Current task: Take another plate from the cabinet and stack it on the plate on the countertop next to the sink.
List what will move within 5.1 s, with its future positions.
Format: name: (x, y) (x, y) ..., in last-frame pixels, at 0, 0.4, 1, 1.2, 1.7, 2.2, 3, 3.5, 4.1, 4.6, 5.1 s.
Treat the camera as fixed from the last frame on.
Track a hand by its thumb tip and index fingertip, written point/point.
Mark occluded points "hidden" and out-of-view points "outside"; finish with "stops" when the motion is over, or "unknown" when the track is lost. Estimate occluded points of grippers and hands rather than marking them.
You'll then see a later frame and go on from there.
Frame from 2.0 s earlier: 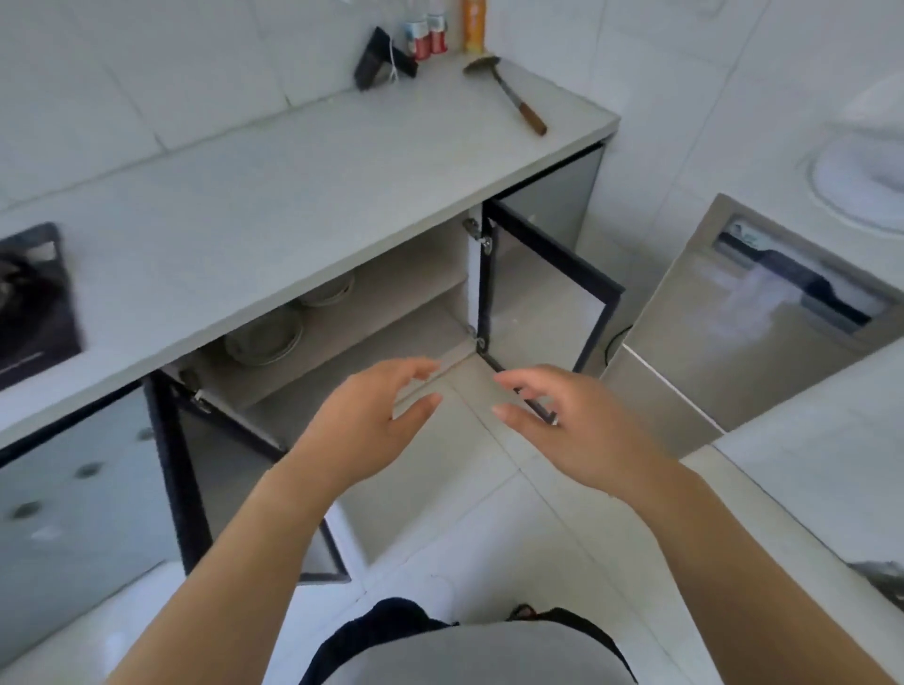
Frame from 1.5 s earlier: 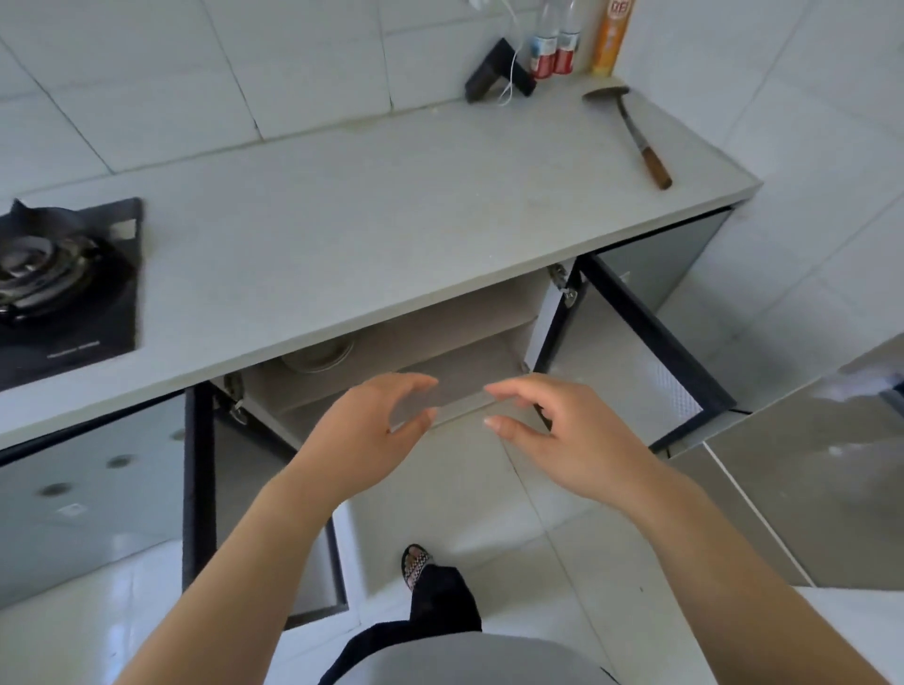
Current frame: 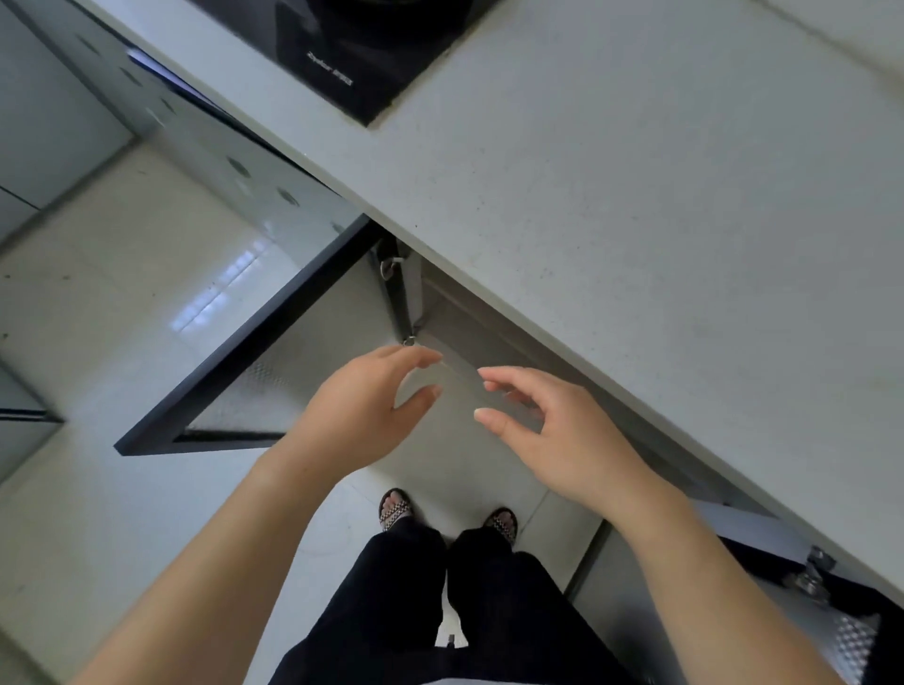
stack of round white plates with colorful flower bouquets: (512, 291) (512, 291) (512, 291) (512, 291) (512, 291) (519, 285) (521, 282) (515, 303) (509, 305) (504, 321) (504, 326)
left hand: (440, 382)/(443, 352) (442, 366)/(444, 343) (479, 347)/(482, 330) (487, 335)/(482, 315) (486, 322)/(471, 294) (483, 319)/(470, 293) (492, 284)/(488, 268) (488, 312)/(473, 290) (475, 304)/(470, 285) (476, 325)/(465, 299) (471, 328)/(463, 297)
right hand: (478, 410)/(473, 366) (463, 394)/(462, 366) (503, 359)/(506, 344) (519, 346)/(521, 335) (525, 317)/(531, 304) (523, 312)/(524, 301) (527, 310)/(526, 302) (525, 332)/(525, 325) (537, 311)/(546, 300) (538, 328)/(543, 311) (536, 332)/(541, 315)

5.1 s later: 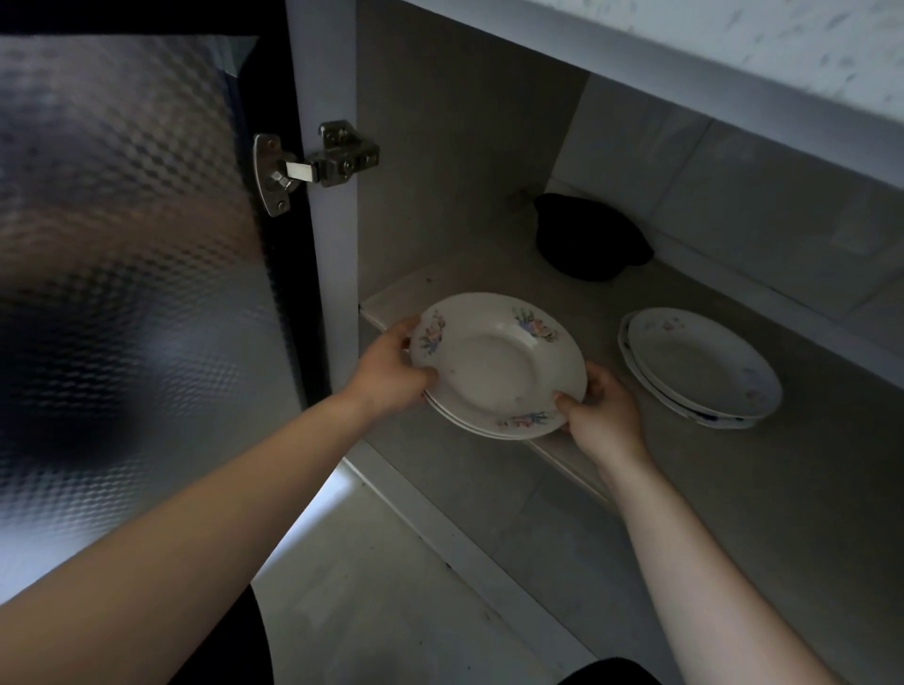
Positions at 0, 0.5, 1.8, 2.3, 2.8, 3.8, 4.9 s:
stack of round white plates with colorful flower bouquets: (497, 364) (490, 385) hidden hidden hidden hidden hidden
left hand: (434, 372)/(424, 320) (425, 395)/(425, 336) unknown
right hand: (552, 395)/(561, 363) (546, 416)/(552, 375) unknown

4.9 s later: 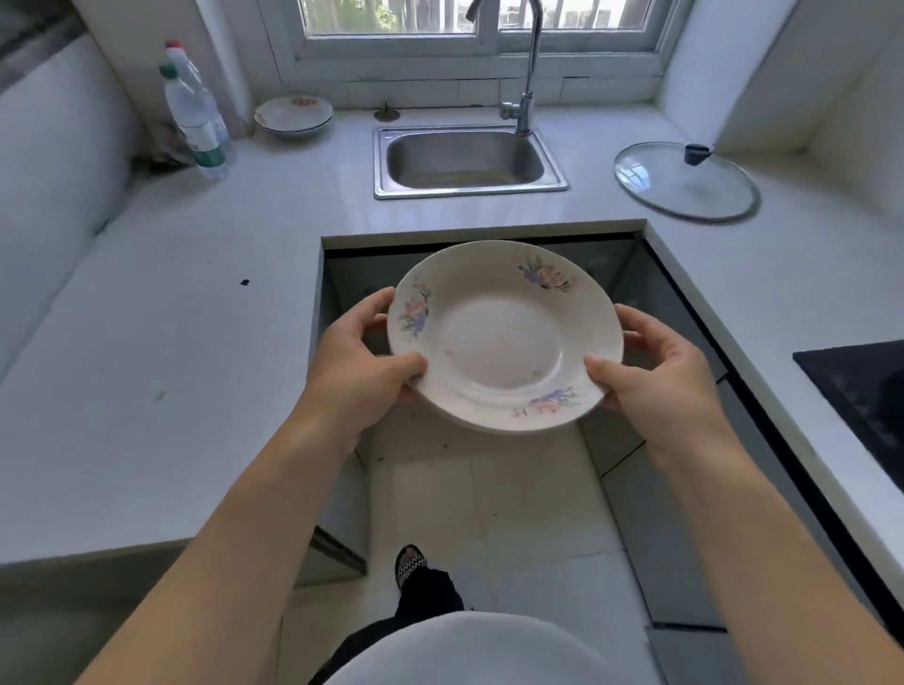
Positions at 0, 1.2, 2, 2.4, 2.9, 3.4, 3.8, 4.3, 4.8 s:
stack of round white plates with colorful flower bouquets: (504, 335) (431, 106) (383, 63) (345, 76) (309, 102) (302, 110) stops
left hand: (423, 360)/(402, 282) (400, 95)/(381, 64) (348, 50)/(335, 18) (310, 65)/(299, 45) (281, 94)/(268, 73) (275, 107)/(263, 80) (271, 108)/(258, 98) (270, 110)/(257, 98) (271, 110)/(255, 105)
right hand: (589, 356)/(611, 302) (476, 92)/(479, 70) (418, 53)/(423, 35) (374, 60)/(379, 48) (336, 89)/(340, 81) (328, 100)/(333, 92) (324, 101)/(329, 94) stops

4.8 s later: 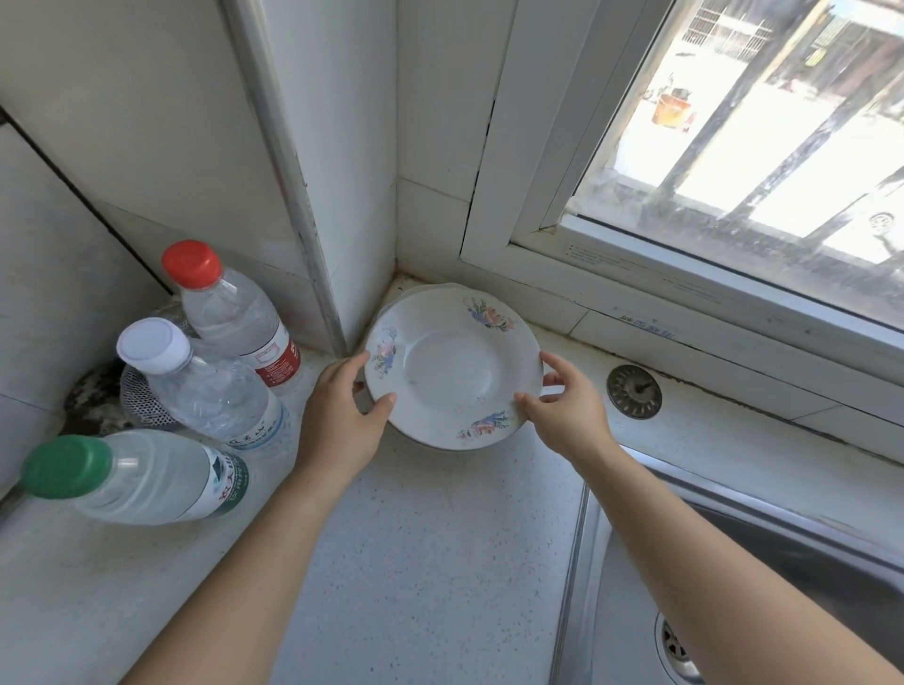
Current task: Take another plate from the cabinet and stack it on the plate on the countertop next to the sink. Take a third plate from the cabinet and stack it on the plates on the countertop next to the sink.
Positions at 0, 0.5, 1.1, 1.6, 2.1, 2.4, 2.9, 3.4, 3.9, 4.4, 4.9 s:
left hand: (393, 393)/(369, 348) (423, 415)/(426, 373) (421, 445)/(431, 425) (435, 446)/(436, 418) (511, 555)/(501, 515) outside/(538, 660) unknown
right hand: (520, 389)/(538, 344) (492, 427)/(493, 382) (479, 443)/(475, 422) (486, 442)/(482, 412) (581, 579)/(574, 520) outside/(625, 669) outside unknown

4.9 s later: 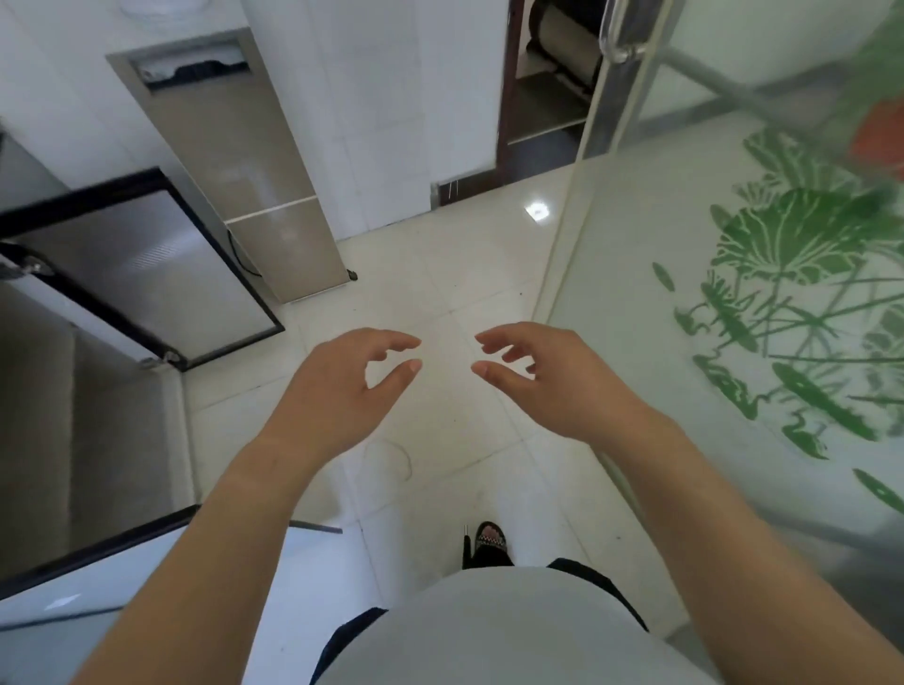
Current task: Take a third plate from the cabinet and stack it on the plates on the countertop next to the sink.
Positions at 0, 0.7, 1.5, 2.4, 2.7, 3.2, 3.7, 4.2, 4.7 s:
left hand: (421, 357)/(426, 340) (234, 184)/(236, 178) (40, 147)/(32, 149) outside outside outside outside (44, 446)/(29, 459) (55, 453)/(30, 470)
right hand: (473, 358)/(474, 334) (280, 167)/(282, 164) (86, 109)/(78, 119) outside outside outside (0, 380)/outside (65, 421)/(53, 433) (50, 431)/(42, 437)

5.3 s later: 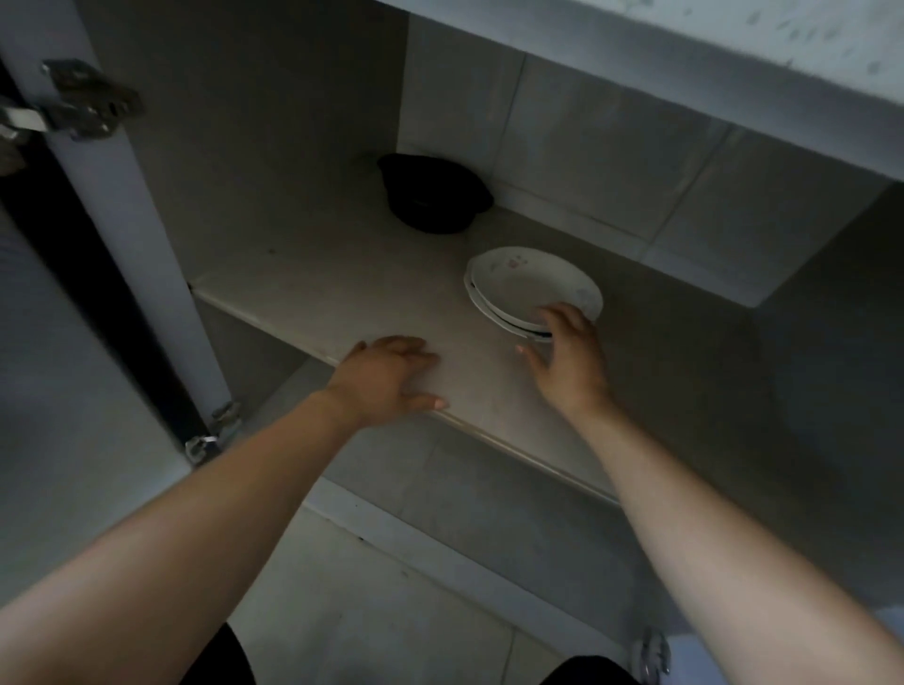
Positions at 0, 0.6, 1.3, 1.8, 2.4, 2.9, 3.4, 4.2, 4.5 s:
stack of scalloped white plates with small pink flowers: (534, 291) (531, 288) (532, 298) (538, 298) (526, 312) (504, 362) (499, 378) (444, 416) (322, 441)
left hand: (447, 403)/(439, 350) (443, 400)/(439, 347) (466, 362)/(447, 327) (495, 294)/(485, 275) (479, 323)/(470, 296) (451, 371)/(431, 332) (427, 378)/(427, 343) (367, 413)/(373, 364) (250, 442)/(254, 381)
right hand: (524, 348)/(539, 319) (530, 338)/(533, 325) (541, 344)/(562, 320) (580, 328)/(594, 325) (568, 347)/(574, 327) (552, 401)/(569, 377) (555, 410)/(564, 378) (520, 424)/(530, 382) (438, 441)/(448, 383)

